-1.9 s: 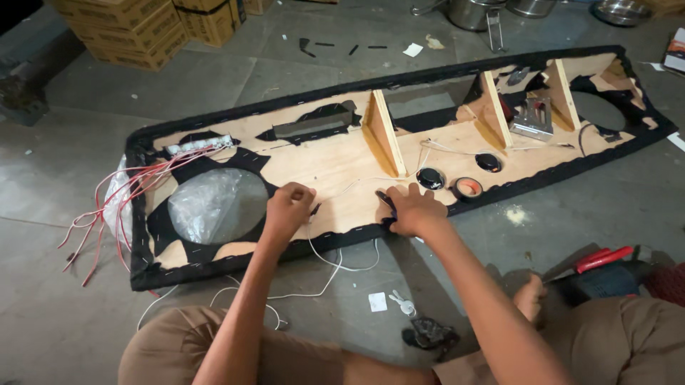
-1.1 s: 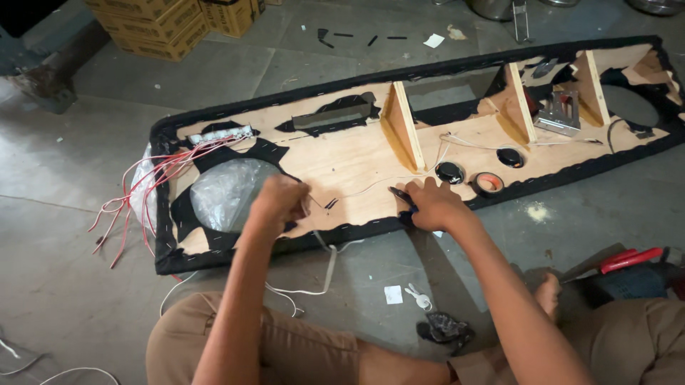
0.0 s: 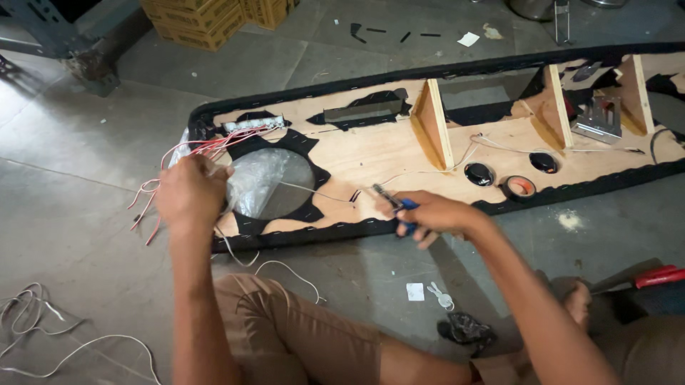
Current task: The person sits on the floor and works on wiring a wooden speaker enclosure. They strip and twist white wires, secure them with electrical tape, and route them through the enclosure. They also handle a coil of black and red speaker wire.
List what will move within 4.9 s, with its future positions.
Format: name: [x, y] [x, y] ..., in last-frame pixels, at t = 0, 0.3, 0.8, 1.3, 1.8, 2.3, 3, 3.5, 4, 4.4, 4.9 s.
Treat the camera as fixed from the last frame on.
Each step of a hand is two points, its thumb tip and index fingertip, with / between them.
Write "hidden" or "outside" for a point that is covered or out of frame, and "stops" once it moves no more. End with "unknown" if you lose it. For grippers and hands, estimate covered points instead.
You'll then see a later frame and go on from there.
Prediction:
blue-handled wire cutters: [398, 206] [335, 232] [271, 246] [271, 247] [265, 252] [270, 251] [267, 252] [269, 250] [270, 255] stops
white wire: [231, 244] [221, 237] [241, 248] [245, 266] [244, 267] [251, 273] [249, 277] [254, 271] [255, 279] stops
left hand: [231, 169]/[208, 168] [217, 194]/[216, 189] [232, 224]/[238, 222] [237, 227]/[242, 230] [234, 225]/[241, 233] [245, 229]/[245, 240] [243, 241]/[248, 244] [244, 234]/[250, 240] [247, 239]/[248, 249] stops
right hand: [402, 217]/[389, 211] [327, 248]/[317, 226] [272, 262]/[264, 240] [270, 266]/[257, 248] [267, 267]/[250, 243] [269, 267]/[249, 236] [264, 269]/[248, 247] [264, 270]/[248, 240] [268, 276]/[252, 246] [266, 276]/[252, 258] [268, 274]/[253, 255]

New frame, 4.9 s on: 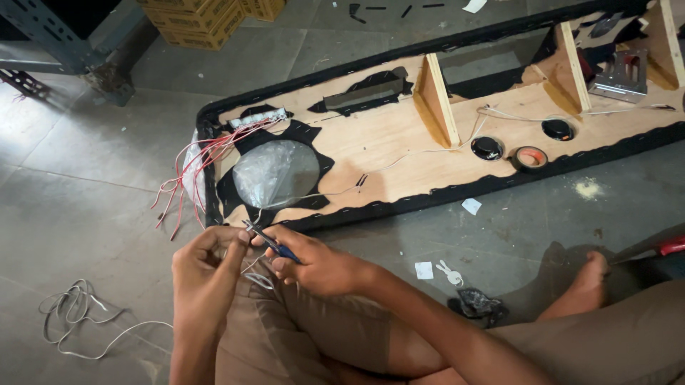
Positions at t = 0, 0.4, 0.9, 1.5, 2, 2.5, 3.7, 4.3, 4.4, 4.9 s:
blue-handled wire cutters: [274, 246] [282, 239] [348, 203] [479, 152] [480, 155] [500, 151] outside stops
white wire: [254, 271] [251, 267] [276, 246] [279, 231] [280, 230] [278, 230] [283, 235] [281, 234] stops
roll of electrical tape: [530, 158] [530, 158] [530, 158] [540, 156] [519, 152] hidden hidden outside stops
left hand: [244, 234]/[248, 237] [230, 232]/[234, 237] [143, 169]/[139, 154] [387, 223]/[393, 198] [377, 216]/[395, 193] [378, 215]/[396, 192] [383, 214]/[399, 189] [383, 211]/[394, 191] [383, 213]/[393, 193] [380, 220]/[392, 193]
right hand: [270, 263]/[256, 245] [278, 258]/[265, 235] [344, 218]/[337, 207] [482, 167]/[489, 148] [486, 166]/[493, 154] [503, 162]/[512, 152] [642, 166]/[650, 156] [583, 143]/[586, 156] [572, 144]/[596, 125] [581, 141]/[577, 144]

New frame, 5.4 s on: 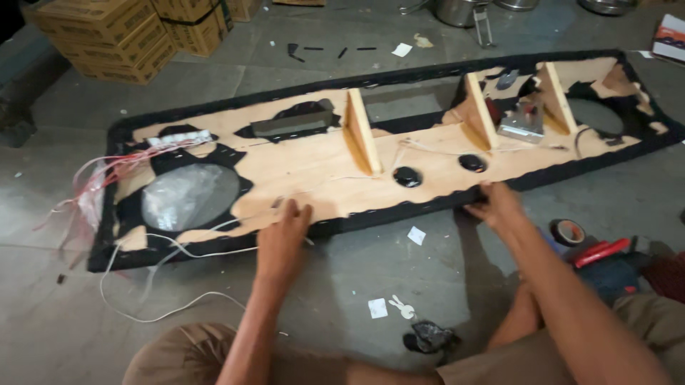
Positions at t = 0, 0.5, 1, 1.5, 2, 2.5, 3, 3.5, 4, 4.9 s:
wooden speaker enclosure with black trim: [361, 152] [453, 147] [498, 155] stops
white wire: [193, 255] [253, 255] [295, 247] [354, 256] [383, 251] [451, 237] [446, 236] [391, 258] [387, 257] [416, 240]
left hand: [293, 239]/[303, 215] [330, 229]/[321, 201] [394, 212]/[392, 209] [453, 206]/[447, 205] [454, 203]/[448, 204] [467, 216]/[467, 210] [453, 211]/[451, 209] [456, 221]/[450, 221] [453, 215]/[447, 217] [401, 186]/[401, 194]
right hand: [484, 183]/[481, 181] [480, 200]/[477, 200] [487, 188]/[490, 212] [457, 202]/[465, 229] [454, 197]/[455, 224] [450, 207]/[458, 235] [457, 204]/[457, 207] [527, 195]/[522, 194] outside outside

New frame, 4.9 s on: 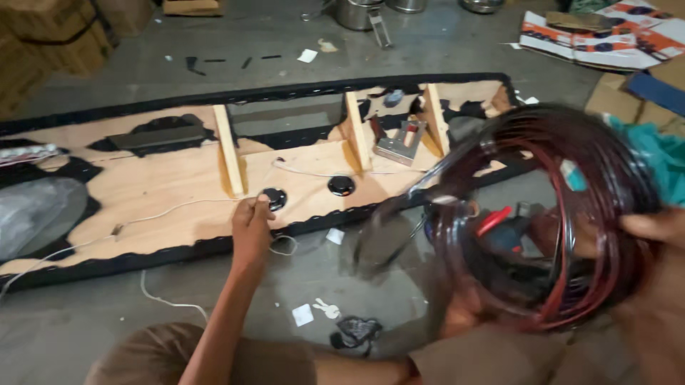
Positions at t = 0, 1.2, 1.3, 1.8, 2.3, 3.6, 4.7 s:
white wire: [284, 250] [248, 281] [248, 282] [249, 281] [243, 283] [220, 298] [238, 301]
coil of black and red speaker wire: [546, 219] [370, 249] stops
left hand: [265, 198]/[270, 206] [328, 242]/[323, 248] [330, 245]/[324, 250] [332, 258]/[320, 262] [302, 218]/[300, 223] [304, 251]/[290, 264] [322, 256]/[310, 262]
right hand: [602, 218]/[566, 215] [398, 309]/[389, 316] [399, 350]/[401, 358] [339, 330]/[338, 336] [363, 336]/[370, 334] [378, 274]/[377, 286] [331, 298]/[337, 297]

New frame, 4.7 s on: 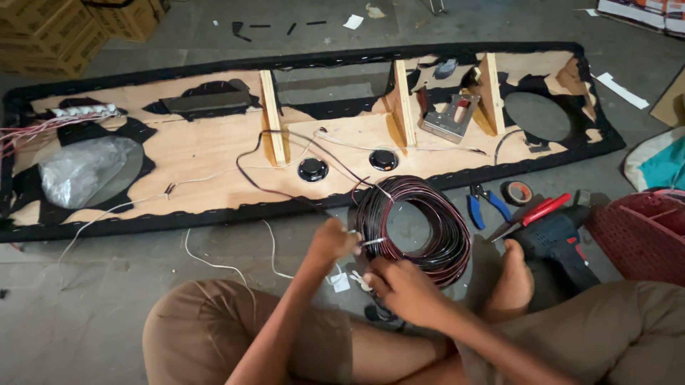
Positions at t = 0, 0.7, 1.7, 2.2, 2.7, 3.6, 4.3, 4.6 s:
white wire: [275, 269] [251, 269] [289, 263] [286, 243] [264, 274] [266, 271] [257, 268] [264, 260]
coil of black and red speaker wire: [412, 231] [414, 231] [422, 246] [372, 227] [377, 226] [376, 219] [338, 185] [328, 170]
left hand: [359, 233]/[346, 237] [312, 190]/[304, 191] [395, 226]/[370, 193] [357, 197]/[321, 187] [353, 225]/[330, 234] [347, 213]/[325, 216] [302, 180]/[287, 192] [301, 179]/[291, 193]
right hand: [369, 275]/[374, 274] [398, 180]/[393, 175] [389, 189]/[387, 193] [398, 169]/[397, 169] [416, 167]/[416, 163] [408, 173]/[404, 175] [450, 143]/[443, 153] [417, 177]/[409, 181]

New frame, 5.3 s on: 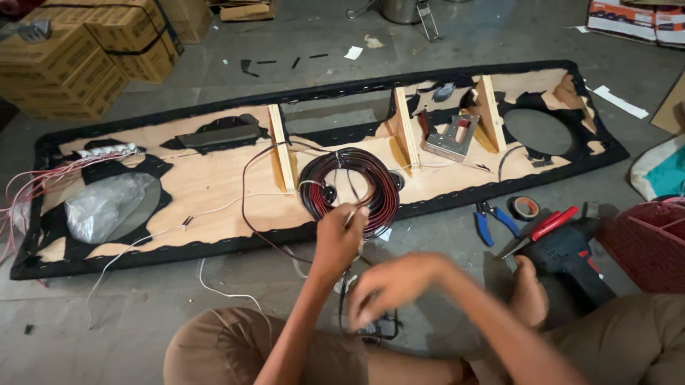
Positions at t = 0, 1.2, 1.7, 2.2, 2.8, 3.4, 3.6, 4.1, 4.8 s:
white wire: [295, 265] [296, 225] [276, 285] [233, 275] [314, 274] [283, 277] [285, 276] [237, 289] [243, 287]
coil of black and red speaker wire: [349, 192] [343, 194] [344, 198] [339, 195] [360, 179] [355, 205] [356, 206] [360, 221] [362, 224]
left hand: [366, 210]/[358, 225] [250, 180]/[256, 170] [176, 223]/[159, 227] [253, 193]/[251, 188] [327, 192]/[337, 197] [283, 207]/[285, 202] [302, 215]/[304, 216] [318, 207]/[309, 203] [331, 214]/[311, 199]
right hand: [371, 317]/[359, 320] [359, 301]/[361, 308] [347, 241]/[349, 203] [336, 239]/[340, 205] [370, 188]/[374, 188] [365, 245]/[363, 221] [370, 249]/[371, 228] [360, 256]/[358, 238] [405, 168]/[395, 185]

